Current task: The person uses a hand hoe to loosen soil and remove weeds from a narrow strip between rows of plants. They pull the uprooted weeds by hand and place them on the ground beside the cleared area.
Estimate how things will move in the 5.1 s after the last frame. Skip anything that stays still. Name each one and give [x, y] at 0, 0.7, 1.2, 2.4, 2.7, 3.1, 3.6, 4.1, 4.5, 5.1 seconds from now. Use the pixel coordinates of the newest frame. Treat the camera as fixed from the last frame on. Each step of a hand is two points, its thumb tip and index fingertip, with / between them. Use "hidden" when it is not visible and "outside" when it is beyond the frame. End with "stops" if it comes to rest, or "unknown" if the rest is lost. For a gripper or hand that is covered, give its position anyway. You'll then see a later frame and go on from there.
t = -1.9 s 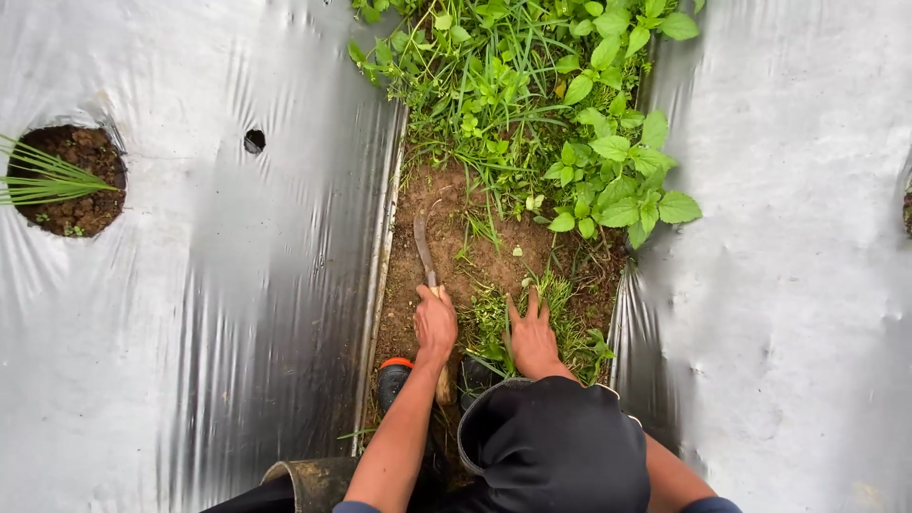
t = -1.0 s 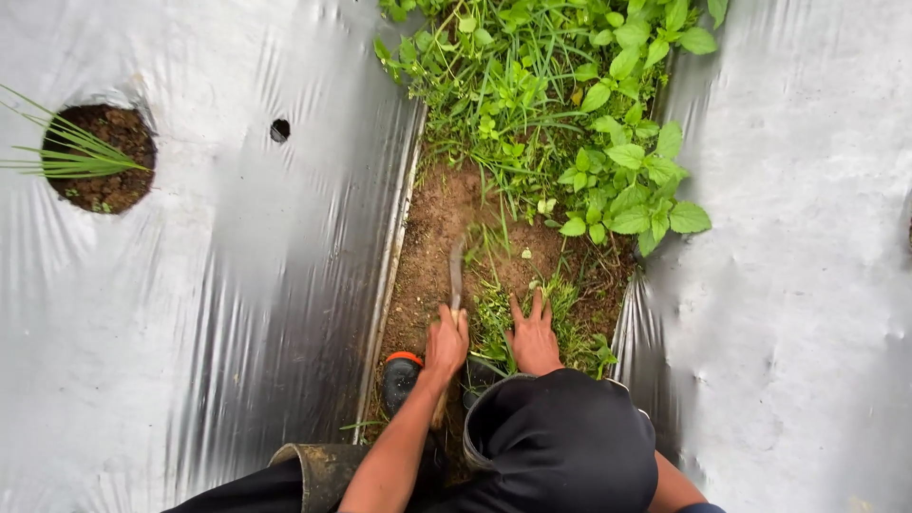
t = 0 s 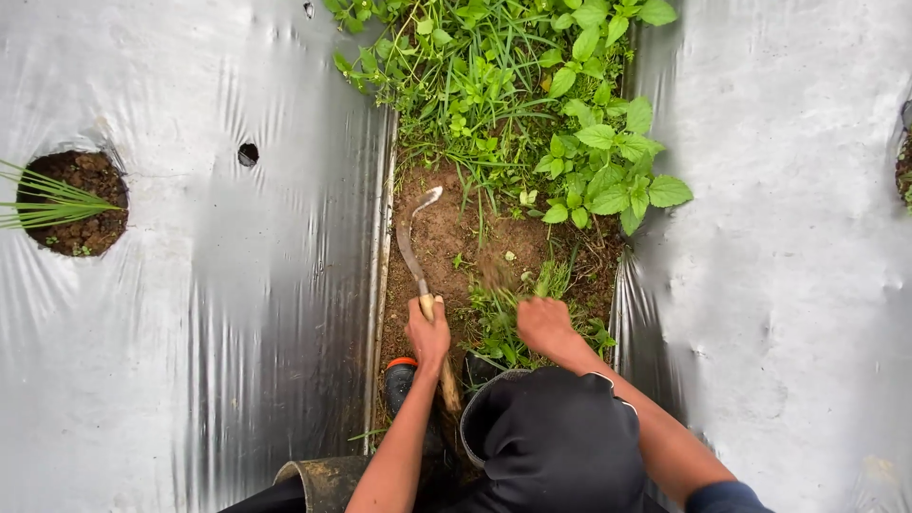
hand hoe with curved blade and wooden handle: [423, 288] [450, 272] [463, 238] [469, 251] [455, 259] [454, 264] [441, 259] [443, 260] [467, 281] [465, 263]
left hand: [440, 303]/[434, 304] [458, 286]/[456, 294] [473, 249]/[471, 260] [478, 266]/[468, 277] [463, 267]/[457, 277] [465, 277]/[461, 286] [455, 270]/[454, 279] [453, 272]/[448, 283] [477, 297]/[465, 304] [471, 281]/[467, 286]
right hand: [524, 315]/[527, 324] [510, 328]/[539, 304] stops

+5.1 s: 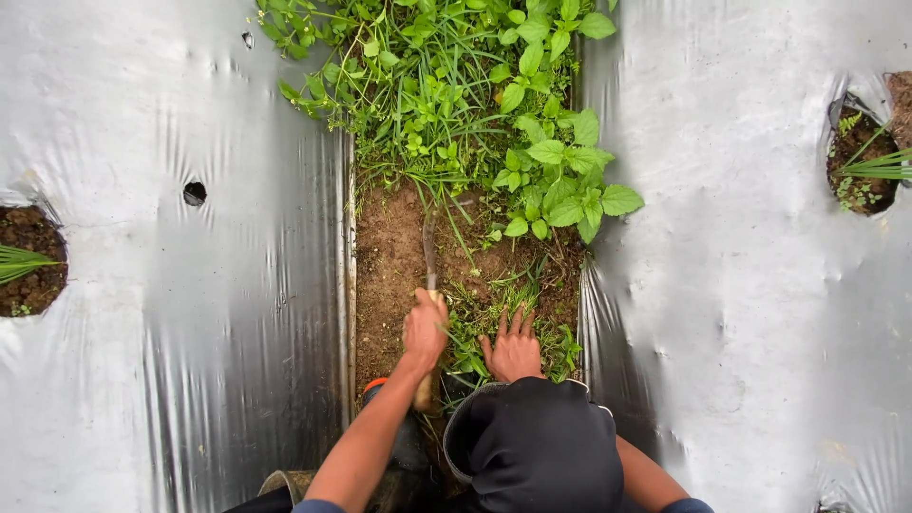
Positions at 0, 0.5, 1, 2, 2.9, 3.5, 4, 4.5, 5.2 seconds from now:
hand hoe with curved blade and wooden handle: [432, 282] [453, 277] [429, 274] [470, 288] [402, 277] [377, 278] [405, 289] [404, 305] [416, 304]
left hand: [439, 300]/[436, 305] [466, 295]/[463, 299] [443, 287]/[440, 292] [475, 309]/[463, 306] [407, 296]/[396, 301] [393, 295]/[388, 302] [419, 310]/[412, 316] [411, 326]/[406, 330] [429, 326]/[423, 330]
right hand: [480, 336]/[507, 310] [480, 336]/[506, 312] [479, 338]/[506, 312] [481, 339]/[508, 312] [489, 324]/[511, 303] [506, 267]/[508, 258] [484, 346]/[498, 313] [483, 340]/[494, 313] [485, 334]/[492, 311]

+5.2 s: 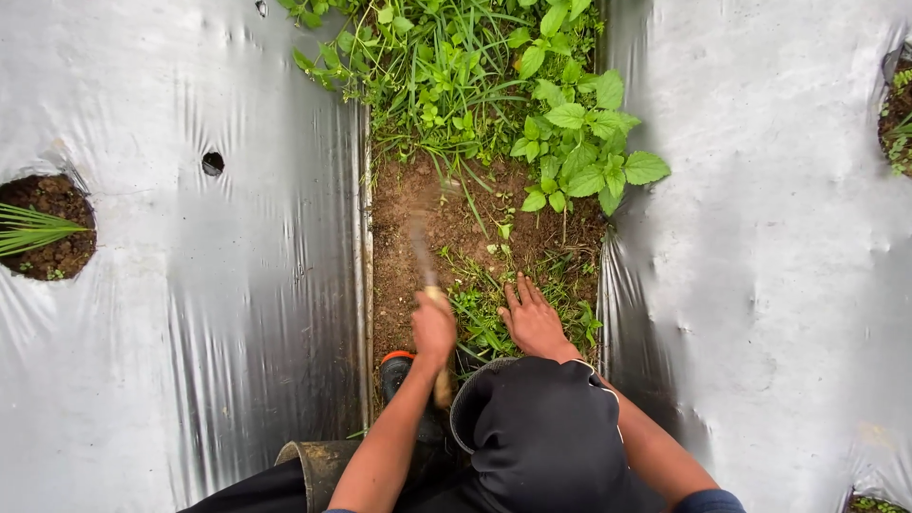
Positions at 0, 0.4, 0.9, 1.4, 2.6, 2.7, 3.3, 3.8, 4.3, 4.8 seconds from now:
hand hoe with curved blade and wooden handle: [430, 279] [441, 289] [433, 286] [453, 287] [403, 290] [422, 315] [415, 315] [370, 252] [347, 136] [439, 207]
pile of uprooted grass and small weeds: [516, 306] [516, 306] [516, 306] [516, 306] [513, 310] [518, 315] [517, 316] [538, 311] [522, 327] [522, 327]
broad-leaved green weed: [567, 121] [567, 121] [567, 121] [567, 121] [567, 121] [567, 121] [567, 121] [567, 121] [567, 121] [595, 169]
left hand: [443, 300]/[437, 305] [448, 312]/[441, 315] [444, 305]/[437, 309] [448, 312]/[441, 313] [418, 308]/[416, 318] [433, 333]/[426, 342] [423, 337]/[422, 345] [392, 271]/[388, 281] [351, 194]/[325, 181] [446, 233]/[438, 238]
right hand: [500, 310]/[508, 287] [499, 307]/[507, 287] [499, 308]/[506, 287] [500, 309]/[505, 287] [488, 290]/[482, 269] [499, 301]/[499, 290] [473, 309]/[485, 289] [467, 334]/[480, 318] [475, 218]/[486, 182] [545, 181]/[554, 167]

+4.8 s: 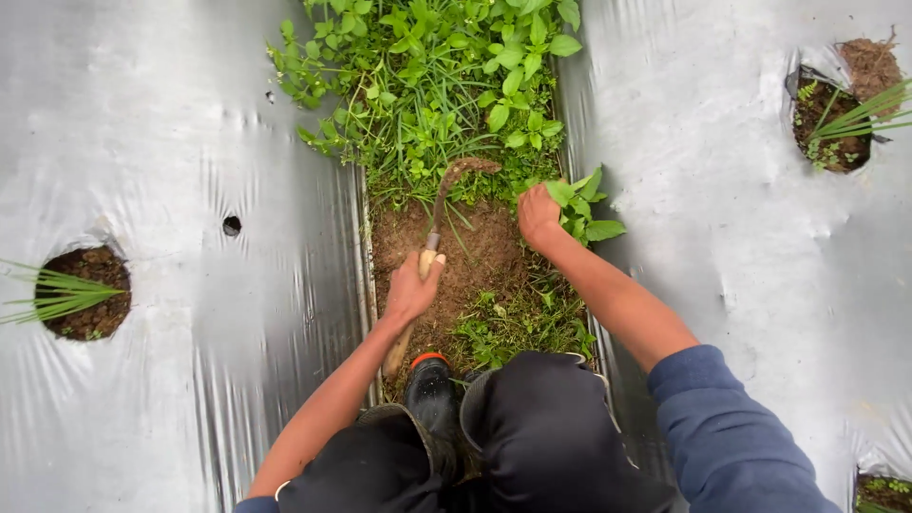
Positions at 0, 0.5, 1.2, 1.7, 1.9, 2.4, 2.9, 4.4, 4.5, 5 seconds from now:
hand hoe with curved blade and wooden handle: [432, 242] [458, 268] [415, 251] [480, 246] [466, 263] [381, 246] [338, 270] [236, 167] [243, 168] [216, 193]
broad-leaved green weed: [567, 197] [562, 221] [533, 318] [557, 317] [557, 317] [557, 317] hidden hidden hidden hidden
broad-leaved green weed: [586, 225] [586, 225] [586, 225] [580, 228] [588, 233] [544, 294] [549, 308] [514, 291] stops
left hand: [440, 264]/[434, 270] [461, 293]/[447, 297] [423, 273]/[420, 285] [478, 271]/[474, 277] [456, 287]/[452, 291] [392, 265]/[386, 279] [352, 287]/[350, 299] [261, 194]/[252, 203] [267, 194]/[258, 202] [232, 218]/[219, 220]
right hand: [525, 213]/[532, 199] [528, 222]/[539, 234] [502, 313]/[532, 299] [555, 220]/[564, 224] [565, 226]/[569, 231] [527, 311]/[559, 312] [496, 346]/[504, 314] [365, 228]/[347, 206] [365, 209]/[351, 183] [388, 173]/[388, 170]

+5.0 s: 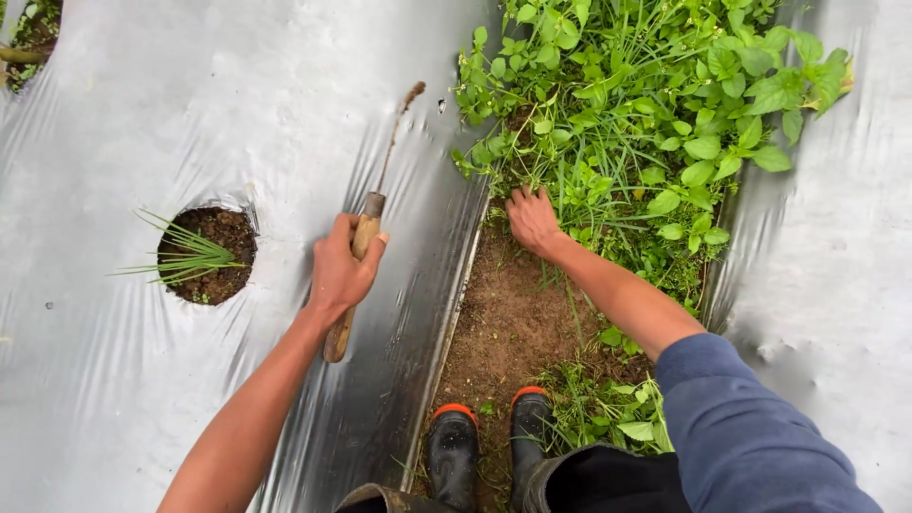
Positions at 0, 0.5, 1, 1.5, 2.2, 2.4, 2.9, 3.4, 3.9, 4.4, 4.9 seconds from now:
hand hoe with curved blade and wooden handle: [373, 205] [371, 202] [372, 201] [371, 201] [382, 209] [424, 240] [484, 284] [501, 291] [486, 290] [487, 274] [489, 301]
left hand: [380, 238]/[364, 233] [379, 232]/[367, 230] [378, 231]/[366, 228] [376, 234]/[365, 232] [389, 242]/[372, 236] [442, 273]/[428, 267] [498, 303]/[498, 312] [510, 306]/[515, 321] [493, 303]/[497, 317] [496, 285]/[495, 299] [499, 314]/[500, 329]
right hand: [516, 214]/[516, 209] [503, 200]/[502, 196] [544, 191]/[541, 188] [497, 223]/[495, 217] [511, 211]/[503, 203] [534, 212]/[522, 207] [541, 255]/[536, 209] [553, 236]/[538, 204] [566, 261]/[559, 231] [573, 281]/[601, 238] [590, 318]/[605, 262]

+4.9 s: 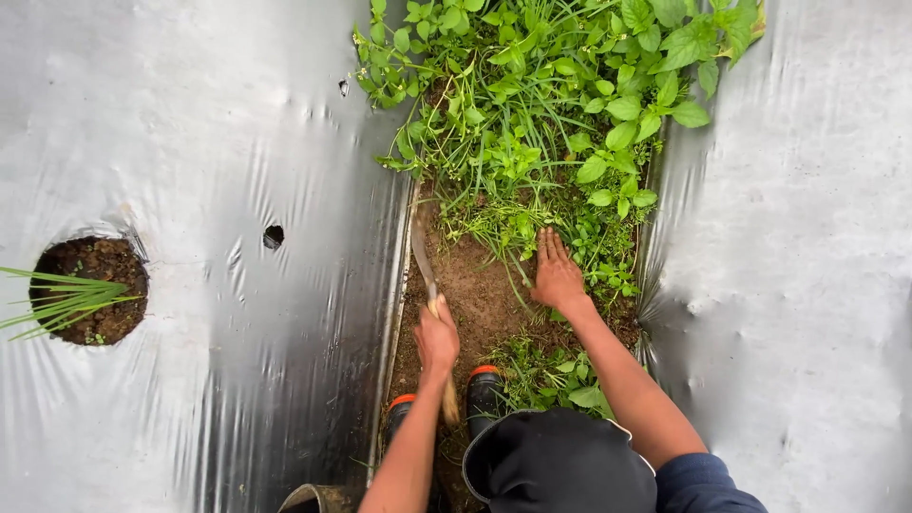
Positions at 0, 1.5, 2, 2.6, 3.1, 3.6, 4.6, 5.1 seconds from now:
hand hoe with curved blade and wooden handle: [432, 291] [422, 294] [433, 322] [440, 283] [449, 294] [451, 289] [449, 284] [467, 266]
left hand: [442, 302]/[446, 317] [437, 305]/[431, 320] [445, 335]/[445, 347] [452, 295]/[451, 309] [461, 306]/[460, 321] [458, 299]/[459, 316] [458, 292]/[461, 312] [473, 276]/[478, 293]
right hand: [534, 295]/[544, 237] [525, 276]/[541, 233] [523, 278]/[540, 232] [520, 279]/[540, 232] [524, 282]/[541, 234] [530, 280]/[541, 234] [539, 272]/[543, 232] [536, 273]/[540, 235]

